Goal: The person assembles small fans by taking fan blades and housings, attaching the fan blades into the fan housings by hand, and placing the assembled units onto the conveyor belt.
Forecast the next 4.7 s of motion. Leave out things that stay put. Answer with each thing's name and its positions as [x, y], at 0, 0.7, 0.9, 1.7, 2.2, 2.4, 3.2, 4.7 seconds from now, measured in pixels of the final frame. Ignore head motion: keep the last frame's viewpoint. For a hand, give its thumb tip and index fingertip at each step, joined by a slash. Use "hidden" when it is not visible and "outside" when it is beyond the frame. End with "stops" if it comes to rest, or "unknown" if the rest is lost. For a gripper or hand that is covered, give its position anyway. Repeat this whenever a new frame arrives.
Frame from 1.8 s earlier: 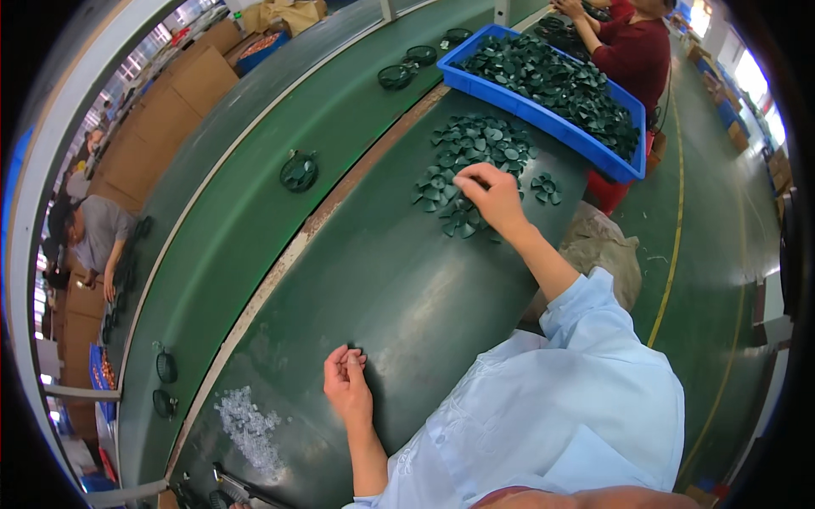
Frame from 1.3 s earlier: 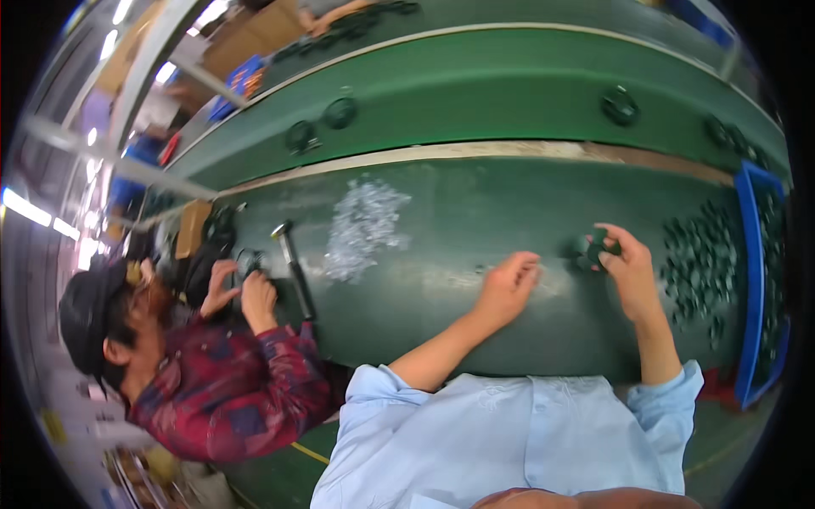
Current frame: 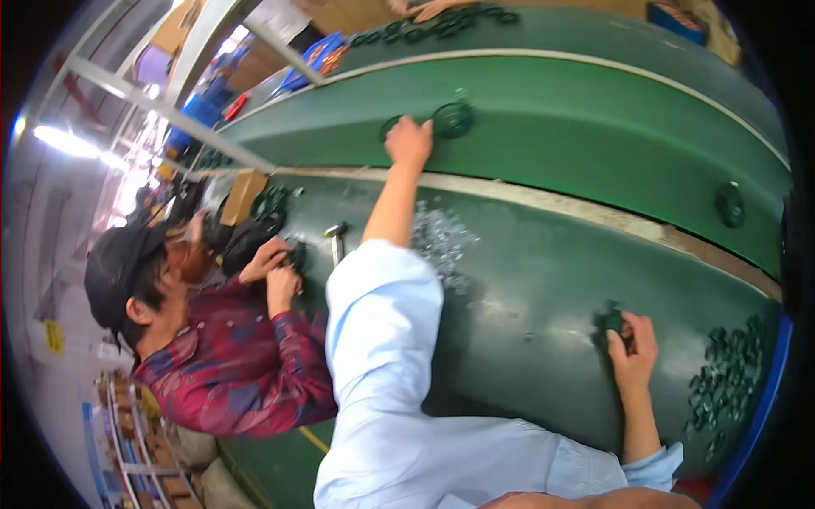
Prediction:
round dark green fan housing: [452, 121] [504, 135] [559, 167] [624, 398] [612, 383] [606, 371] [612, 387] [778, 258]
round dark green fan housing: [395, 130] [462, 129] [506, 138] [582, 268] [582, 268] [582, 268] [582, 268] [569, 325]
dark green fan blade: [615, 323] [616, 321] [631, 317] [676, 298] [587, 350] [586, 344] hidden hidden
left hand: [431, 124]/[408, 124] [489, 130]/[486, 126] [532, 152]/[543, 148] [593, 309]/[589, 305] [580, 313]/[591, 325] [590, 337]/[593, 326] [587, 357]/[591, 328] [547, 287]/[559, 299]
right hand: [615, 334]/[623, 317] [615, 332]/[625, 313] [626, 325]/[635, 309] [673, 295]/[678, 287] [589, 372]/[605, 350] [588, 360]/[601, 339] [589, 365]/[609, 343] [655, 354]/[668, 336]

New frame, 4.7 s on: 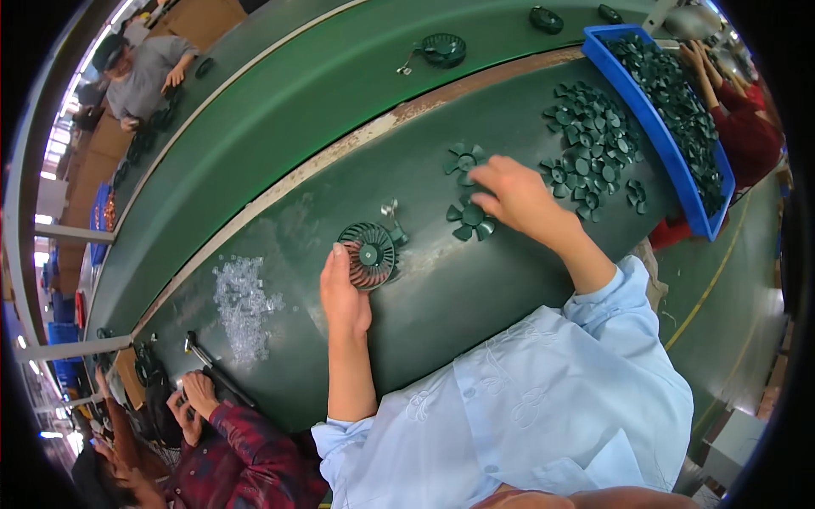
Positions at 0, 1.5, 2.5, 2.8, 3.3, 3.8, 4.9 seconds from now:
round dark green fan housing: [367, 255] [392, 258] [359, 50] stops
round dark green fan housing: hidden hidden hidden hidden hidden [136, 264] [159, 250]
dark green fan blade: [465, 162] [465, 164] [429, 226] [406, 247] [413, 242] [413, 247] [439, 203]
left hand: [331, 245]/[354, 243] [403, 258]/[380, 233] [385, 250]/[374, 233] [399, 257]/[388, 236] [403, 254]/[394, 237] [395, 251]/[385, 233] [178, 233]/[170, 232]
right hand: [480, 200]/[477, 177] [413, 262]/[408, 235] [438, 242]/[427, 214] [414, 261]/[403, 239] [429, 259]/[416, 229] [432, 261]/[425, 235] [450, 205]/[447, 185]

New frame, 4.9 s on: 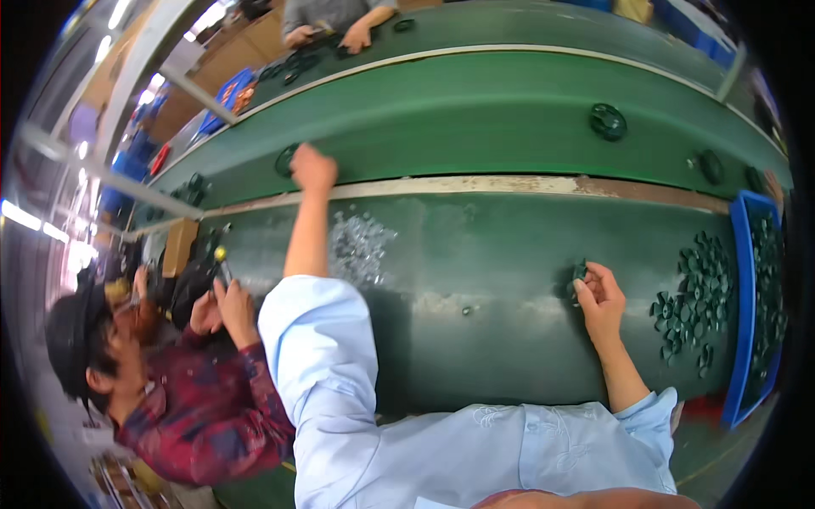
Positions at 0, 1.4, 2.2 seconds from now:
round dark green fan housing: [290, 160] [525, 277] [572, 312]
dark green fan blade: [579, 280] hidden [572, 307]
left hand: [317, 157]/[309, 151] [509, 249]/[507, 247] [543, 294]/[547, 300]
right hand: [579, 284]/[586, 266] [587, 295]/[594, 290] [551, 328]/[559, 311]

